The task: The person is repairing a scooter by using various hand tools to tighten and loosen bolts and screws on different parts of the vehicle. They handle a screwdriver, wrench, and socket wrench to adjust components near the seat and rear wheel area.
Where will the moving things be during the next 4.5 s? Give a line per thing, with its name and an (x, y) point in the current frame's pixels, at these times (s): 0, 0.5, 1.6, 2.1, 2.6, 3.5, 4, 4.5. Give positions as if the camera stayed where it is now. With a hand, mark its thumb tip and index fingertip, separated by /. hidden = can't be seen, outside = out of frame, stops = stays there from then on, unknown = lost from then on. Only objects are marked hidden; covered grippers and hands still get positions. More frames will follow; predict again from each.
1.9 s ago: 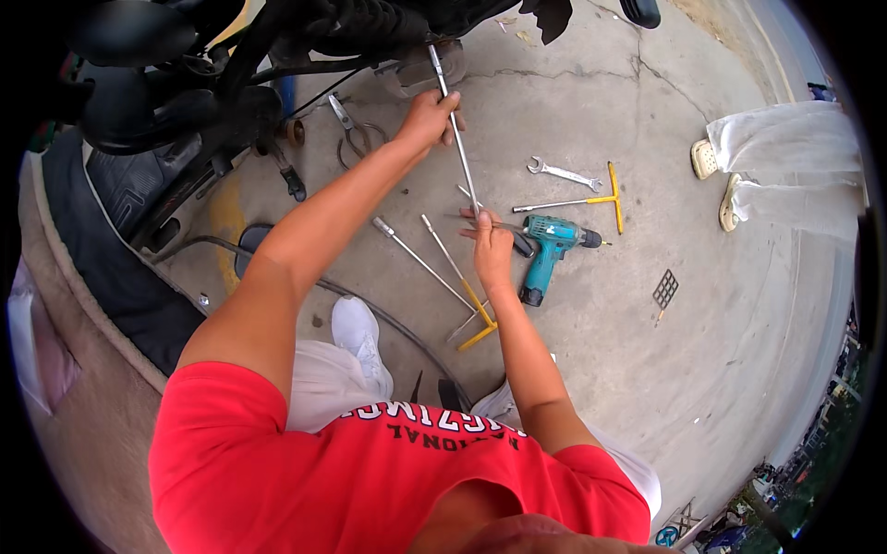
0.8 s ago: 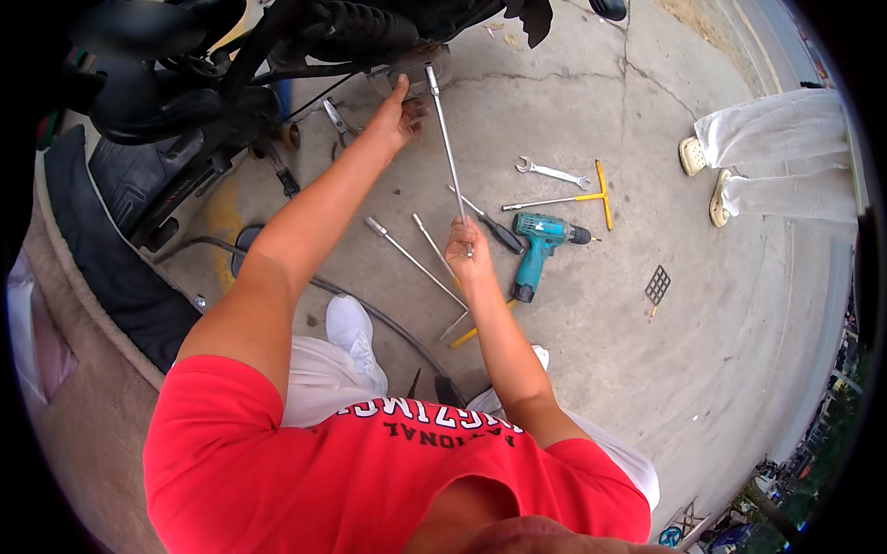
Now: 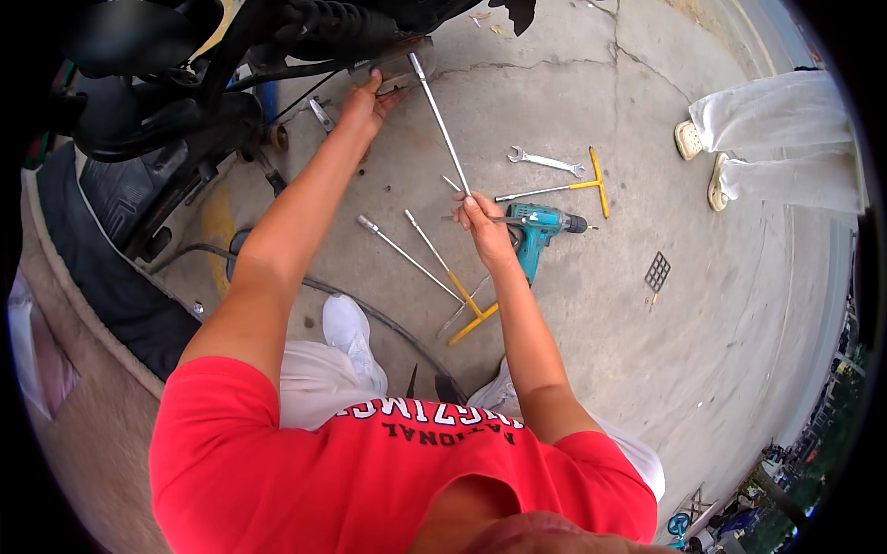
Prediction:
silver T-handle socket wrench: (448, 138) (450, 126) (434, 134) (428, 138) (433, 135) (442, 134) (457, 126) (436, 132)
left hand: (378, 71)/(386, 74) (376, 74)/(388, 75) (440, 114)/(444, 127) (426, 110)/(431, 123) (452, 152)/(451, 168) (447, 113)/(451, 135) (447, 87)/(453, 107) (421, 88)/(435, 105)
right hand: (467, 199)/(455, 201) (469, 187)/(462, 187) (457, 187)/(443, 189) (457, 181)/(438, 185) (487, 191)/(502, 162) (470, 223)/(472, 186) (533, 182)/(531, 170) (446, 186)/(446, 194)

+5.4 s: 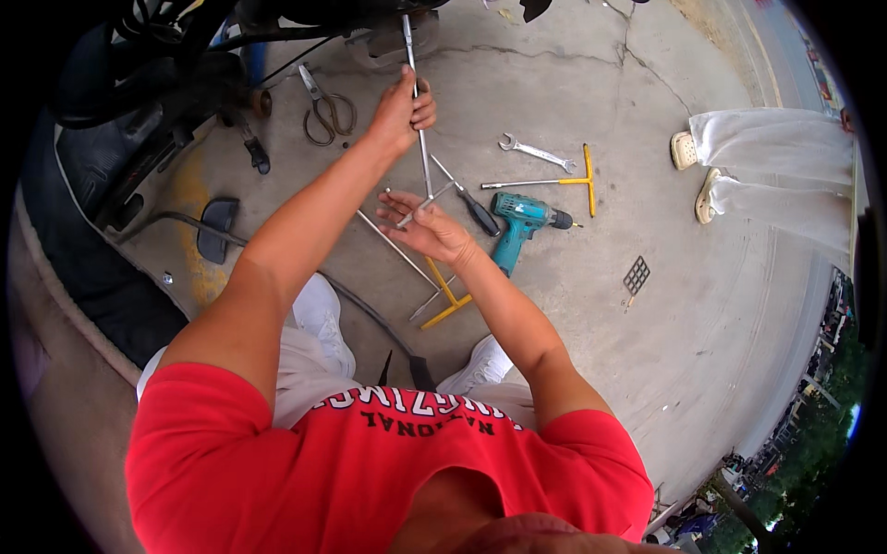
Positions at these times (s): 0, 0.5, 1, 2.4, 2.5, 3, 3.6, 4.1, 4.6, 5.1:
left hand: (409, 66)/(425, 88) (410, 55)/(422, 78) (394, 52)/(420, 63) (412, 45)/(421, 58) (412, 42)/(423, 55) (417, 46)/(397, 37) (414, 38)/(397, 33) (423, 76)/(430, 90) (420, 81)/(434, 101) (426, 92)/(436, 117)
right hand: (408, 212)/(390, 203) (433, 218)/(440, 203) (404, 196)/(405, 171) (419, 171)/(420, 176) (425, 165)/(424, 171) (424, 159)/(428, 166) (428, 155)/(428, 162) (423, 151)/(432, 160) (407, 193)/(408, 180) (427, 215)/(429, 183)

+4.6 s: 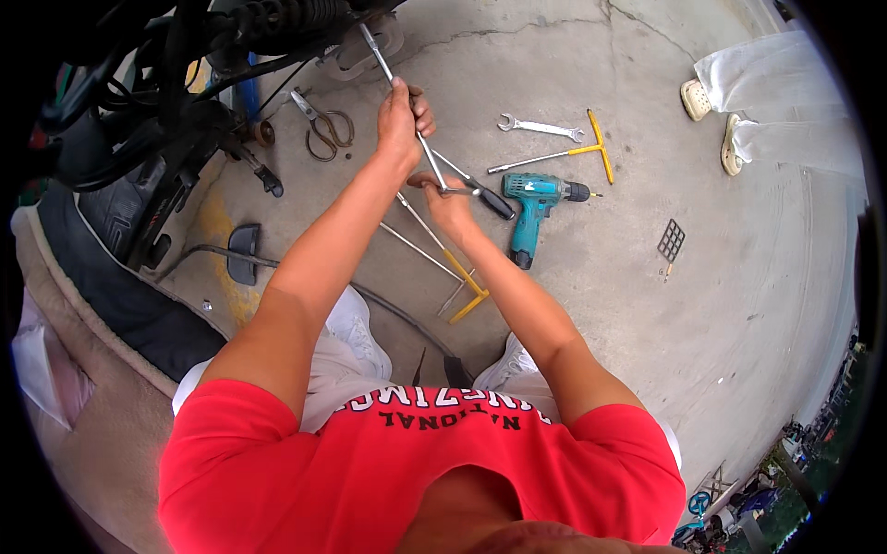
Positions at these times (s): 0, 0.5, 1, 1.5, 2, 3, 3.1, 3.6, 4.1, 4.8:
silver T-handle socket wrench: (407, 116) (414, 112) (407, 113) (402, 156) (372, 219) (430, 147) (434, 147) (443, 151) (434, 154) (437, 164)
small rusty bolt: hidden hidden hidden hidden (424, 79) (481, 115) (486, 118) (491, 120) (485, 123) (480, 124)
left hand: (399, 81)/(417, 97) (408, 89)/(423, 111) (382, 63)/(403, 76) (391, 96)/(403, 113) (363, 150)/(370, 165) (474, 114)/(474, 107) (479, 115)/(478, 109) (482, 114)/(487, 111) (475, 117)/(479, 115) (471, 116)/(470, 117)
right hand: (414, 190)/(413, 177) (435, 208)/(431, 176) (429, 160)/(426, 175) (435, 192)/(445, 191) (436, 87)/(429, 76) (496, 118)/(488, 110) (502, 121)/(494, 113) (506, 127)/(502, 121) (504, 125)/(492, 120) (495, 128)/(491, 121)

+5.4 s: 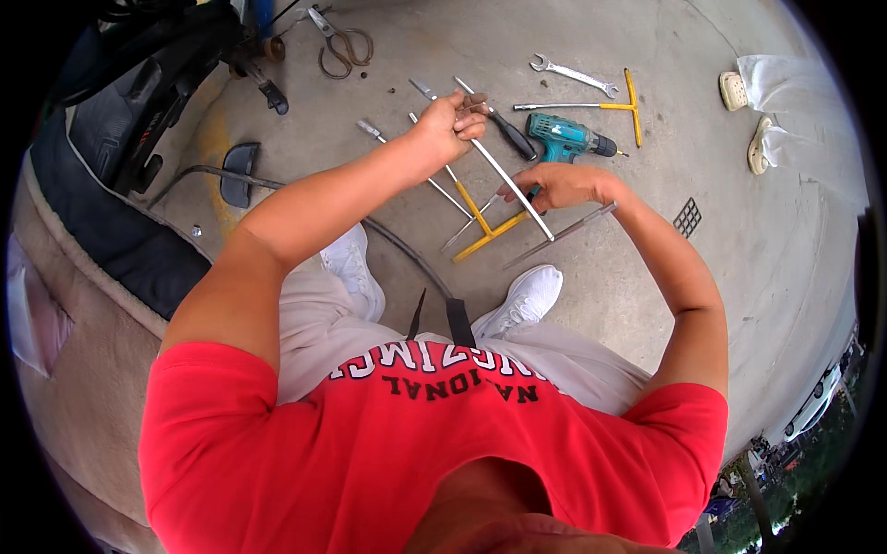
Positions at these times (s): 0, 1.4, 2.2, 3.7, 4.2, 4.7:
silver T-handle socket wrench: (495, 166) (572, 420) (552, 381) hidden (704, 250) (479, 434)
left hand: (459, 90)/(484, 101) (404, 206)/(430, 150) (444, 426)/(469, 391) outside outside (321, 356)/(331, 346)
right hand: (523, 212)/(503, 184) (559, 417)/(552, 422) (544, 396)/(537, 399) (790, 331)/(789, 344) (801, 330)/(773, 330) (514, 463)/(503, 460)

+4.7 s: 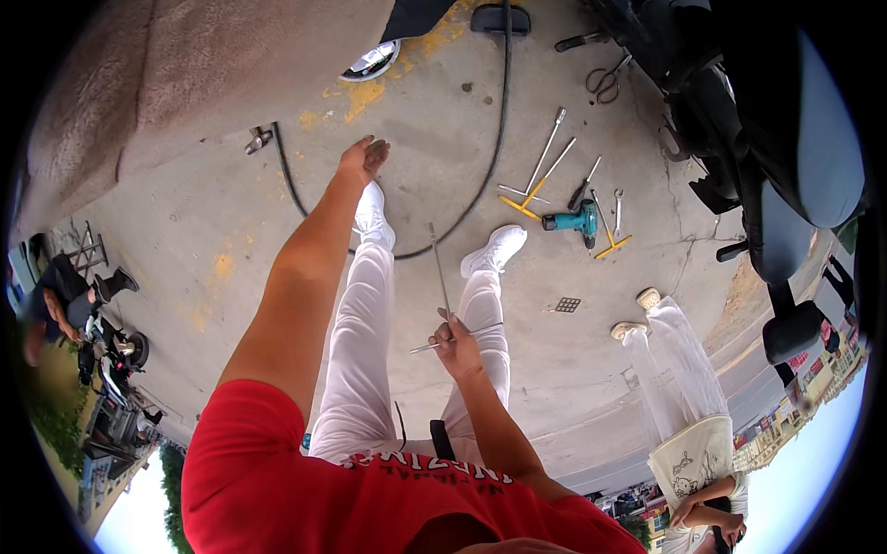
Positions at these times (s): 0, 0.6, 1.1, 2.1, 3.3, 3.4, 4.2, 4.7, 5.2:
silver T-handle socket wrench: (443, 285) (433, 279) (497, 295) hidden hidden hidden hidden hidden outside
steel bowl of spare hardware: (371, 60) (368, 64) (411, 258) hidden hidden hidden hidden hidden hidden
left hand: (367, 137)/(373, 138) (356, 75)/(358, 66) (377, 258)/(380, 245) unknown
right hand: (453, 317)/(440, 312) (442, 316)/(428, 310) (494, 297)/(479, 291) outside outside outside outside outside outside

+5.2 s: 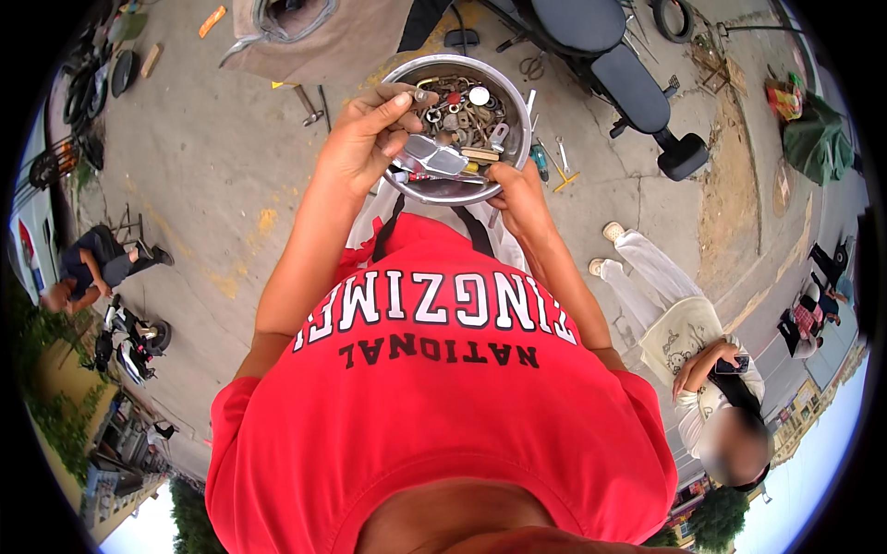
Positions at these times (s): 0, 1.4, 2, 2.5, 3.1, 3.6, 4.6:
silver T-handle socket wrench: (529, 105) (512, 148) (468, 160) (488, 142) (486, 121) (493, 112) (508, 117)
black-handled screwdriver: (535, 129) (535, 129) (535, 129) (535, 129) (535, 129) (535, 129) (545, 105)
steel bowl of spare hardware: (452, 129) (426, 103) (381, 73) (382, 73) (382, 73) hidden hidden
small silver screw: (420, 97) hidden (382, 96) (500, 99) (526, 93) (550, 91) (564, 83)
left hand: (403, 95)/(414, 92) (401, 117)/(402, 124) (374, 84)/(388, 93) (501, 94)/(508, 94) (527, 90)/(529, 93) (551, 87)/(550, 90) (565, 81)/(564, 86)
right hand: (492, 168)/(489, 168) (515, 153)/(504, 155) (471, 166)/(467, 169) (482, 159)/(481, 152) (481, 144)/(492, 132) (492, 137)/(498, 128) (538, 113)/(539, 114)

